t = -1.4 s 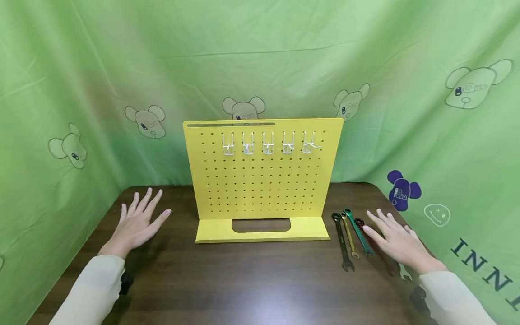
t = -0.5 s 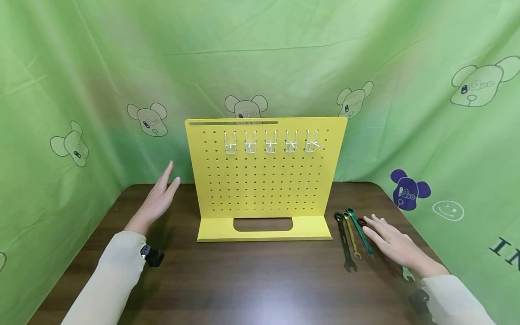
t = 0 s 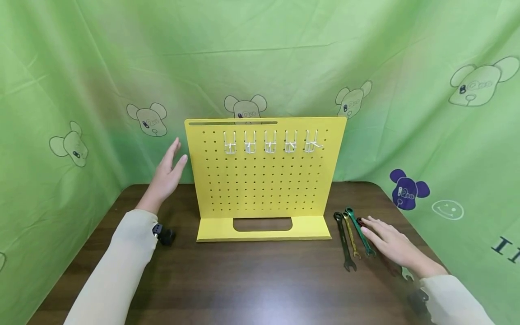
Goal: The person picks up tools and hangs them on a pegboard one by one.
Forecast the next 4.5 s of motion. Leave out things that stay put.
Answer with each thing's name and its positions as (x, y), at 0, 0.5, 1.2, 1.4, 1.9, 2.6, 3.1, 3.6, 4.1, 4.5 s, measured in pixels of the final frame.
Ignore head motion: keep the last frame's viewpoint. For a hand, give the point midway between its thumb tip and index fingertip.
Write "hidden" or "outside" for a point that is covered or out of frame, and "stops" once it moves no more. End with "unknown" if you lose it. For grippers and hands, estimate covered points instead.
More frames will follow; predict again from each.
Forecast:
left hand: (196, 145) (198, 130) (202, 123) (201, 122) (204, 122) stops
right hand: (375, 225) (371, 230) (362, 235) (361, 235) (360, 235) (360, 240) (359, 240) (360, 239) (360, 237) (361, 233)

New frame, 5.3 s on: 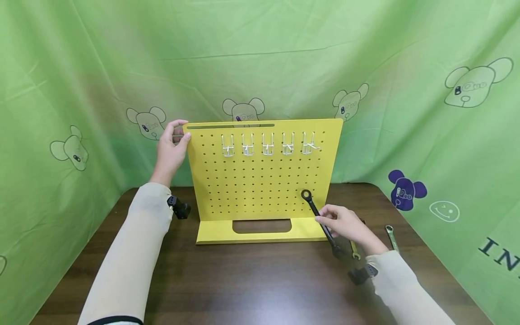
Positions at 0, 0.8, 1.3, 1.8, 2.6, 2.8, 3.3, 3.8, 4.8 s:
black wrench: (322, 222) (274, 204) (252, 192) (241, 183) (234, 181) (231, 179) stops
right hand: (330, 218) (283, 201) (262, 190) (250, 180) (245, 178) (243, 178) (247, 177) (257, 184) (306, 204)

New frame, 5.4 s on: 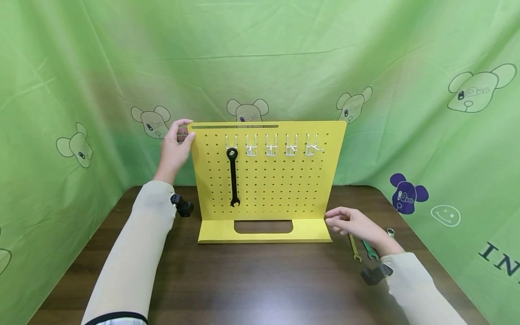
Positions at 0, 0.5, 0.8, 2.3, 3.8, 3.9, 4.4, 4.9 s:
gold wrench: (353, 244) (353, 244) (353, 244) (352, 237) (351, 230) (350, 228) (342, 221) (318, 211)
right hand: (340, 218) (359, 226) (365, 230) (366, 237) (361, 228) (359, 226) (351, 218) (327, 208)

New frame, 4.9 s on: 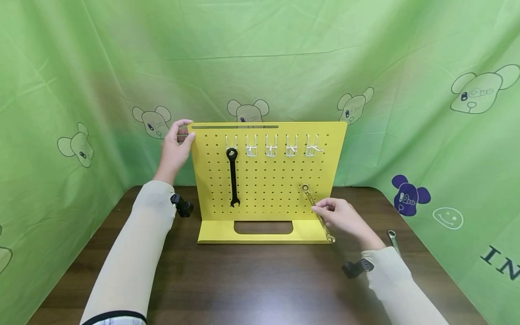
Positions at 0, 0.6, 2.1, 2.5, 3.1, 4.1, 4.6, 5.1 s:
gold wrench: (318, 213) (284, 198) (256, 177) (253, 175) stops
right hand: (327, 210) (295, 197) (265, 176) (264, 173) (266, 172) (284, 185) (319, 201) (357, 213)

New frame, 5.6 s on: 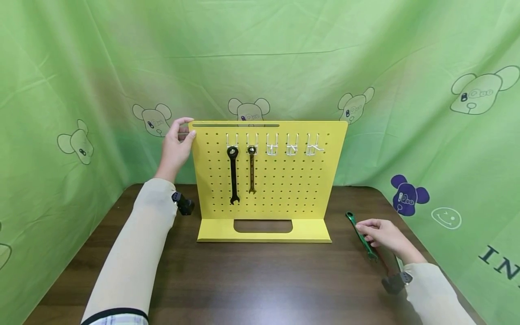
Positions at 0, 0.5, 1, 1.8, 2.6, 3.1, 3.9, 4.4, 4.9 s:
dark green wrench: (362, 237) (360, 235) (360, 235) (362, 235) (358, 229) (347, 221) (297, 193) (282, 178) (280, 177)
right hand: (371, 227) (372, 235) (371, 238) (371, 236) (368, 228) (356, 220) (309, 194) (293, 179) (291, 178)

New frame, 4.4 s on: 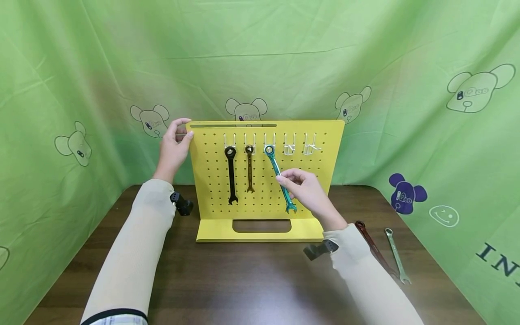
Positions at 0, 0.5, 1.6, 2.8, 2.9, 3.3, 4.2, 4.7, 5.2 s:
dark green wrench: (280, 178) (278, 177) (268, 172) stops
right hand: (291, 179) (289, 178) (288, 176) (344, 201) (351, 204) (374, 215) (386, 238) (383, 242) (381, 243)

